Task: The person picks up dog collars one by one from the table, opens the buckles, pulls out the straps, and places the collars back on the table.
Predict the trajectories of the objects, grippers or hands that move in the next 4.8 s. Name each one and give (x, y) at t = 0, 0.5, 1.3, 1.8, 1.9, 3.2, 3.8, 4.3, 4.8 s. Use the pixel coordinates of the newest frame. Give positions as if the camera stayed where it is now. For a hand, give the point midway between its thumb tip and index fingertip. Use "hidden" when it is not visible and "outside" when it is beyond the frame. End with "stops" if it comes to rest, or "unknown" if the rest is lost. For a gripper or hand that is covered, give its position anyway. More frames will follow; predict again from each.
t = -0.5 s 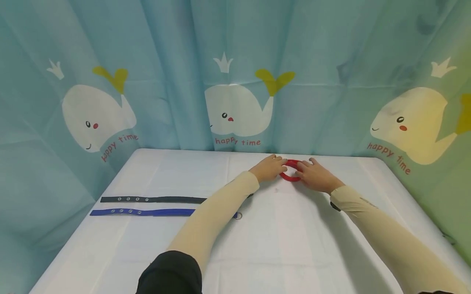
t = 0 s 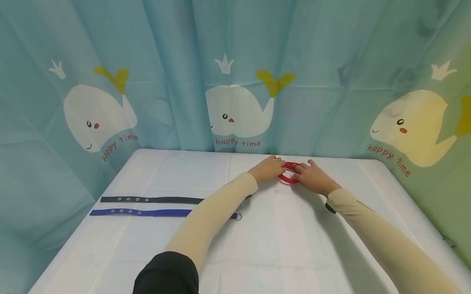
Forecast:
red dog collar: (289, 172) (285, 164) (271, 169) (266, 170) (265, 171) (263, 172) (259, 172) (258, 172) (259, 177)
left hand: (282, 172) (274, 172) (259, 174) (256, 173) (256, 174) (254, 172) (254, 173) (250, 173) (258, 180)
right hand: (299, 181) (296, 177) (282, 183) (268, 181) (267, 180) (269, 178) (267, 179) (270, 177) (262, 179)

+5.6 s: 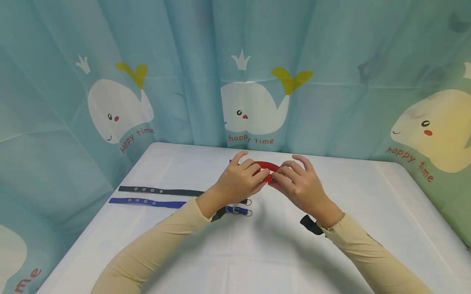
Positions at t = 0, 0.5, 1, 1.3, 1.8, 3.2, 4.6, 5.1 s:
red dog collar: (269, 172) (268, 173) (266, 169) (267, 169) (268, 172) (266, 178) (266, 183) (266, 184)
left hand: (266, 177) (265, 175) (265, 174) (267, 176) (266, 176) (260, 178) (259, 184) (257, 185)
right hand: (270, 177) (271, 176) (270, 178) (269, 180) (269, 179) (271, 181) (273, 188) (274, 186)

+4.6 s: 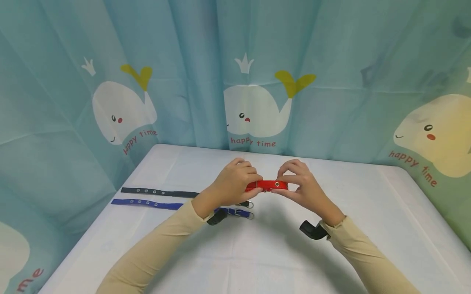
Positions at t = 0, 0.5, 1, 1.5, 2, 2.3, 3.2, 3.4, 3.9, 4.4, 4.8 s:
left hand: (261, 186) (260, 187) (260, 184) (265, 196) (263, 194) (267, 192) (264, 184) (265, 186) (258, 180) stops

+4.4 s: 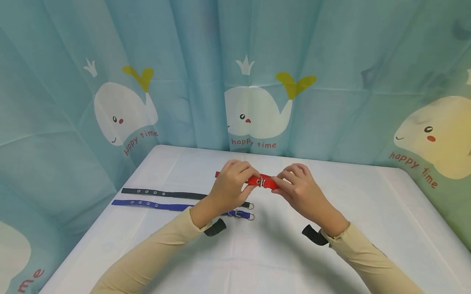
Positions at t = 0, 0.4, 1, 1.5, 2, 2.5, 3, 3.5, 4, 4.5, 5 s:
left hand: (259, 181) (258, 183) (259, 180) (264, 184) (259, 180) (261, 182) (256, 181) (260, 174) (255, 178) (258, 178) (253, 172)
right hand: (271, 186) (270, 189) (272, 181) (268, 185) (272, 180) (269, 183) (271, 182) (274, 171) (270, 178) stops

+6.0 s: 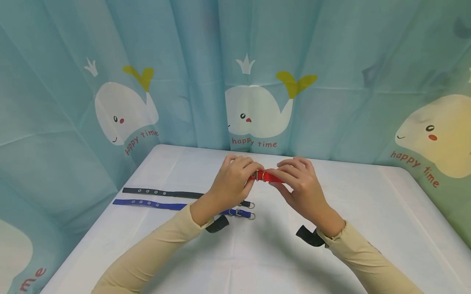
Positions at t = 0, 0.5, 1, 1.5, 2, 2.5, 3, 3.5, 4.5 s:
left hand: (260, 174) (264, 181) (263, 181) (263, 181) (264, 183) (265, 181) (265, 180) stops

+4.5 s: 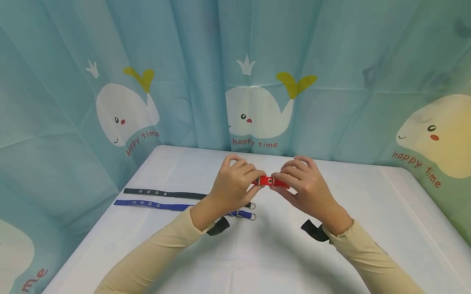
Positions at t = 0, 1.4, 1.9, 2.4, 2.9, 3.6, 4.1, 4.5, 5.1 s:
right hand: (272, 182) (272, 183) (273, 184) (272, 185) (269, 185) (268, 187) (267, 191) (272, 187) (268, 187)

